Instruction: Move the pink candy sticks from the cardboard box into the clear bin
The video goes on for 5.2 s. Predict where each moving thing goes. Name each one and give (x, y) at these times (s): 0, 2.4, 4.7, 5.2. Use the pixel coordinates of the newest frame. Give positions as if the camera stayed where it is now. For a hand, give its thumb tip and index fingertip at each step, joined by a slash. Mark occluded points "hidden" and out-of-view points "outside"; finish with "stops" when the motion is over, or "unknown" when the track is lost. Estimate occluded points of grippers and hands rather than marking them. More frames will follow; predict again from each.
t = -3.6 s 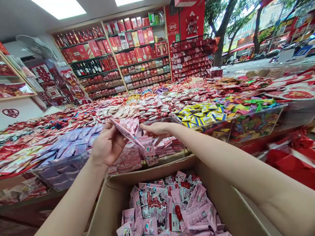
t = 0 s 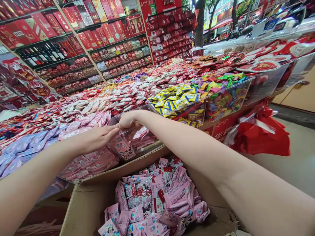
left hand: (121, 131)/(122, 128) (122, 131)/(120, 135) (126, 167)/(136, 160) unknown
right hand: (118, 133)/(116, 135) (125, 137)/(117, 136) (121, 117)/(119, 117) unknown

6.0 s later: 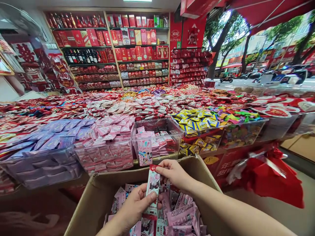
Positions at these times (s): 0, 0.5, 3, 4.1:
red and white candy packet: (153, 189) (149, 185) hidden hidden
left hand: (160, 191)/(161, 190) (137, 174)/(140, 170) (151, 220)/(148, 222) (145, 181)/(145, 185)
right hand: (153, 169)/(157, 172) (164, 192)/(159, 193) (167, 210)/(166, 208) (161, 204)/(154, 182)

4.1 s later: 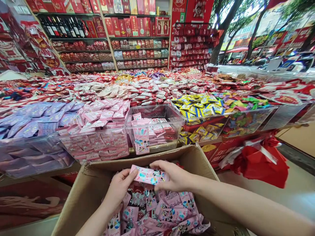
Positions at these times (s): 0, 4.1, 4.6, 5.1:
left hand: (141, 171)/(141, 174) (138, 214)/(141, 212) (124, 216)/(129, 213) (121, 171)/(123, 169)
right hand: (157, 194)/(150, 172) (119, 123)/(130, 125) (118, 123)/(129, 124) (123, 118)/(133, 119)

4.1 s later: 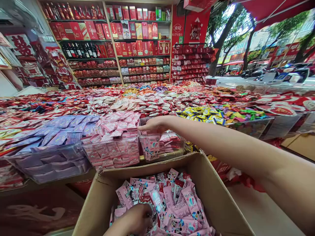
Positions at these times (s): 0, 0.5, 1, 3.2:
pink cartoon candy packet: hidden hidden (147, 182) (190, 180)
left hand: (148, 224)/(151, 223) (135, 225)/(139, 223) (136, 176)/(136, 175) (186, 177)/(183, 167)
right hand: (134, 133)/(142, 134) (134, 133)/(141, 134) (138, 128)/(144, 129) (201, 193)/(191, 190)

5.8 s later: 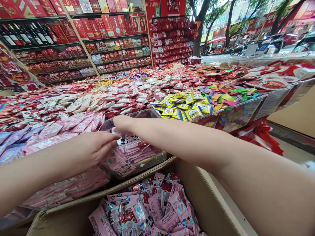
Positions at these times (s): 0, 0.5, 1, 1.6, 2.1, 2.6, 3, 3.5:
pink cartoon candy packet: hidden hidden hidden hidden hidden hidden (141, 205) (132, 114)
left hand: (117, 142)/(121, 145) (118, 141)/(120, 139) (118, 143)/(120, 141) (125, 150)/(118, 151) (129, 151)/(119, 152) (127, 149)/(120, 148) (124, 146)/(126, 145) (120, 147)/(119, 156)

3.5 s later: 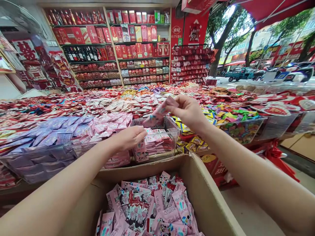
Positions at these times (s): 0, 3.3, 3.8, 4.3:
pink cartoon candy packet: (159, 113) (151, 147) stops
pink cartoon candy packet: hidden (175, 226) outside (167, 197)
right hand: (165, 109)/(169, 110) (193, 209)/(174, 202) outside/(172, 233) (167, 204)/(160, 190)

